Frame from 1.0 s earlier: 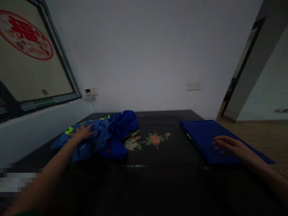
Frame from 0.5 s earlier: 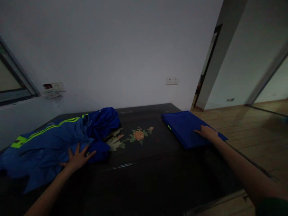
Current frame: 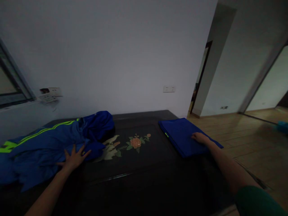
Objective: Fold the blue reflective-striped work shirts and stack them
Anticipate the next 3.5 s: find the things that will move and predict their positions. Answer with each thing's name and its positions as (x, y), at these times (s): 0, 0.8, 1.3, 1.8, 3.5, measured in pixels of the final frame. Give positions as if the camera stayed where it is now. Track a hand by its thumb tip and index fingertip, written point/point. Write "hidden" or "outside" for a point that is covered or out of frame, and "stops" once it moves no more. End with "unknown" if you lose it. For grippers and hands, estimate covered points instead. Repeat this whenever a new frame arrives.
navy blue work shirt with reflective stripes: (185, 136) (137, 121) (142, 155) (135, 70) (130, 193)
left hand: (89, 151)/(85, 145) (149, 143)/(132, 118) (114, 141)/(120, 135) (74, 23)/(93, 50) (112, 189)/(114, 164)
right hand: (193, 137)/(194, 140) (139, 50)/(148, 60) (158, 99)/(165, 104) (177, 34)/(179, 46) (141, 193)/(135, 178)

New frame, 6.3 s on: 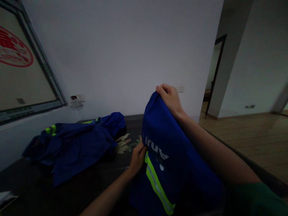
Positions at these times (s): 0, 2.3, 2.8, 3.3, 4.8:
royal blue short-sleeved work shirt with reflective stripes: (171, 159) (141, 162) (115, 143) (88, 134) (86, 132)
left hand: (147, 145)/(150, 149) (144, 178)/(139, 149) (109, 136)/(102, 121) (94, 131)/(90, 131) (151, 178)/(150, 181)

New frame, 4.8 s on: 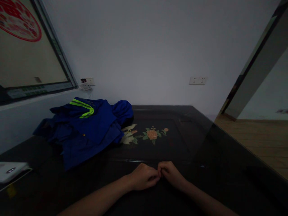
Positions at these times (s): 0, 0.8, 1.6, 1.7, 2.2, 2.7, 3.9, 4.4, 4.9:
left hand: (157, 180)/(155, 183) (156, 180)/(155, 182) (156, 176)/(155, 181) (156, 177)/(155, 182) (157, 174)/(157, 178) (156, 173)/(156, 179) (110, 127)/(114, 125) (80, 125)/(79, 116) (100, 108)/(102, 106)
right hand: (163, 173)/(160, 178) (163, 173)/(159, 176) (160, 169)/(159, 172) (160, 170)/(159, 173) (161, 168)/(158, 170) (160, 168)/(158, 169) (160, 174)/(156, 180) unknown

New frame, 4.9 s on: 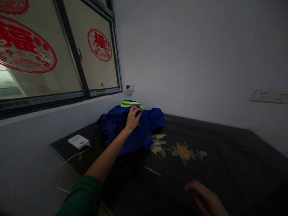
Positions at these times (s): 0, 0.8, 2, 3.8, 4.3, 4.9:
royal blue short-sleeved work shirt with reflective stripes: (133, 125) (197, 182) (187, 175) (214, 127) (247, 67) (189, 167)
left hand: (140, 114)/(142, 113) (166, 179)/(178, 184) unknown

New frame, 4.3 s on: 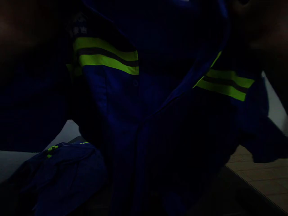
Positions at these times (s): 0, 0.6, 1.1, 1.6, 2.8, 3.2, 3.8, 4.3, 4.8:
royal blue short-sleeved work shirt with reflective stripes: (146, 102) (150, 175) (152, 206) outside (150, 215) outside stops
right hand: (217, 4)/(223, 32) (169, 136)/(169, 132) (169, 175)/(167, 166) (169, 193)/(165, 179) (156, 150)/(156, 149) (151, 155)/(149, 154) (148, 157)/(147, 156) (148, 162)/(147, 160) (156, 150)/(156, 151)

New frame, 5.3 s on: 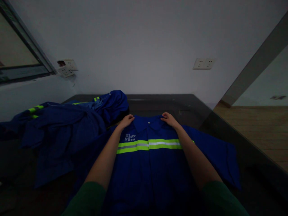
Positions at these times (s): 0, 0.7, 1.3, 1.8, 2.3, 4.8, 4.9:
navy blue work shirt with reflective stripes: (59, 135) (59, 135) (59, 135) (45, 136) (29, 138) stops
royal blue short-sleeved work shirt with reflective stripes: (150, 168) (150, 167) (150, 157) (151, 158) (151, 158) (153, 162) (154, 167)
lighter blue work shirt with reflective stripes: (92, 103) (92, 103) (92, 103) (79, 103) (62, 102) hidden hidden
crumpled bright blue work shirt: (114, 104) (114, 104) (114, 103) (103, 103) (92, 104) stops
left hand: (134, 118)/(135, 119) (136, 118)/(137, 117) (123, 116)/(125, 115) unknown
right hand: (161, 119)/(160, 116) (160, 119)/(159, 116) (161, 115)/(160, 113) (161, 115)/(160, 113) (161, 113)/(161, 110) unknown

